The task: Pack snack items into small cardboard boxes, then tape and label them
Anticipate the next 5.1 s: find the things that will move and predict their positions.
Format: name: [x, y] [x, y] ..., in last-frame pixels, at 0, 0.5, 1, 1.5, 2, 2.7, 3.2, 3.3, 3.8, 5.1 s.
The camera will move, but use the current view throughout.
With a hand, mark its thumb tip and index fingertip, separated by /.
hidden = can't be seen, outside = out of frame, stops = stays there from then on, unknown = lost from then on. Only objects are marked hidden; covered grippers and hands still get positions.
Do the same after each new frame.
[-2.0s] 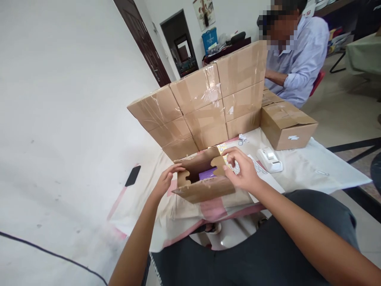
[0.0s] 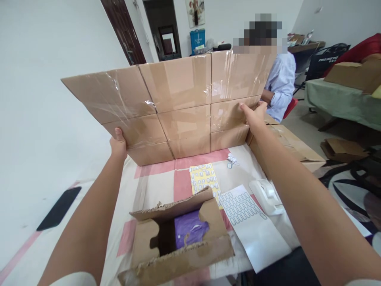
small cardboard box: [176, 242] [180, 222] [187, 221] [183, 210] [181, 211] [182, 215] [182, 218] [183, 218] [184, 222] [187, 229]
taped stack of cardboard boxes: [182, 107] [185, 117] stops
left hand: [120, 128]/[120, 125] [127, 258]/[126, 213] [160, 263]/[171, 237] [193, 247]/[187, 218] [187, 240]/[184, 216] [189, 243]/[183, 219] stops
right hand: [240, 108]/[255, 103] [210, 221]/[207, 191] [233, 219]/[223, 208] [278, 193]/[275, 197] [263, 196]/[268, 197] [269, 193]/[282, 208] [271, 188]/[280, 201] [270, 188]/[279, 202] [275, 191]/[278, 200] [272, 206]/[271, 213]

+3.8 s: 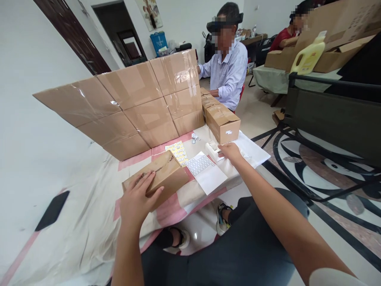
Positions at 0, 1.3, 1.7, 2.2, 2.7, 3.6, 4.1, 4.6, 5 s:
strip of clear tape: hidden [219, 157] [214, 159] [194, 180] [176, 185] [166, 162] hidden hidden hidden
left hand: [159, 185]/[154, 174] [159, 185]/[153, 173] [157, 184]/[150, 168] [190, 176]/[192, 174] [152, 187]/[155, 192] [167, 163]/[160, 159] [155, 165]/[158, 160] [204, 185]/[203, 180] [208, 197]/[208, 183]
right hand: [219, 147]/[220, 151] [220, 158]/[220, 163] [215, 162]/[217, 166] [196, 185]/[198, 182] [192, 177]/[199, 181] [171, 167]/[163, 159] [201, 160]/[205, 155] [210, 172]/[209, 160] [212, 173]/[217, 176]

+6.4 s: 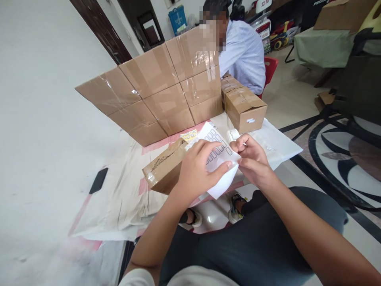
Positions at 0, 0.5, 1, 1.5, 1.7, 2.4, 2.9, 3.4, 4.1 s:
white label sheet: [215, 157] [213, 146] [215, 145] [209, 145] [211, 145] [212, 153] [212, 151] [212, 154] [212, 154]
small sticker label: hidden [240, 156] [241, 159] [236, 157] [236, 158] [231, 154] [229, 154] [225, 156] [222, 158]
left hand: [229, 161]/[224, 148] [234, 157]/[238, 149] [230, 158]/[239, 146] [224, 155]/[233, 145] [226, 158]/[233, 146] [221, 153]/[230, 146] [220, 156]/[230, 147] [220, 158]/[228, 149] [218, 161]/[225, 151]
right hand: [235, 160]/[242, 150] [241, 160]/[249, 152] [234, 162]/[243, 157] [232, 161]/[239, 157] [233, 161]/[238, 156] [232, 160]/[235, 153] [232, 162]/[235, 154] [229, 163]/[229, 154] [227, 166]/[226, 157]

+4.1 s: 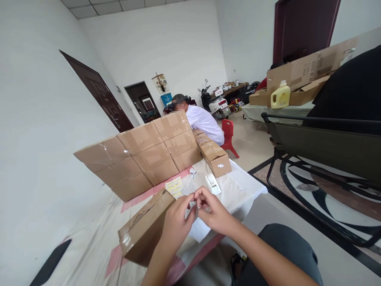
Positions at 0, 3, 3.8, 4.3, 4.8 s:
small cardboard box: [146, 227] [146, 227] [149, 214] [165, 221] [163, 223]
right hand: [198, 211]/[195, 202] [191, 188]/[194, 187] [119, 231]/[120, 238] [177, 195]/[177, 199] [178, 201]/[181, 204]

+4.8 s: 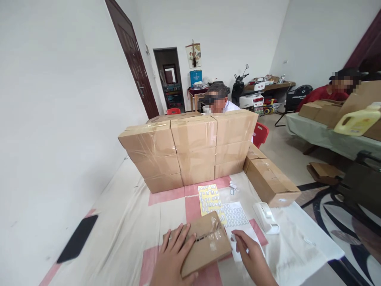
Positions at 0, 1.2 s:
right hand: [236, 238]/[232, 237] [232, 247]/[229, 254]

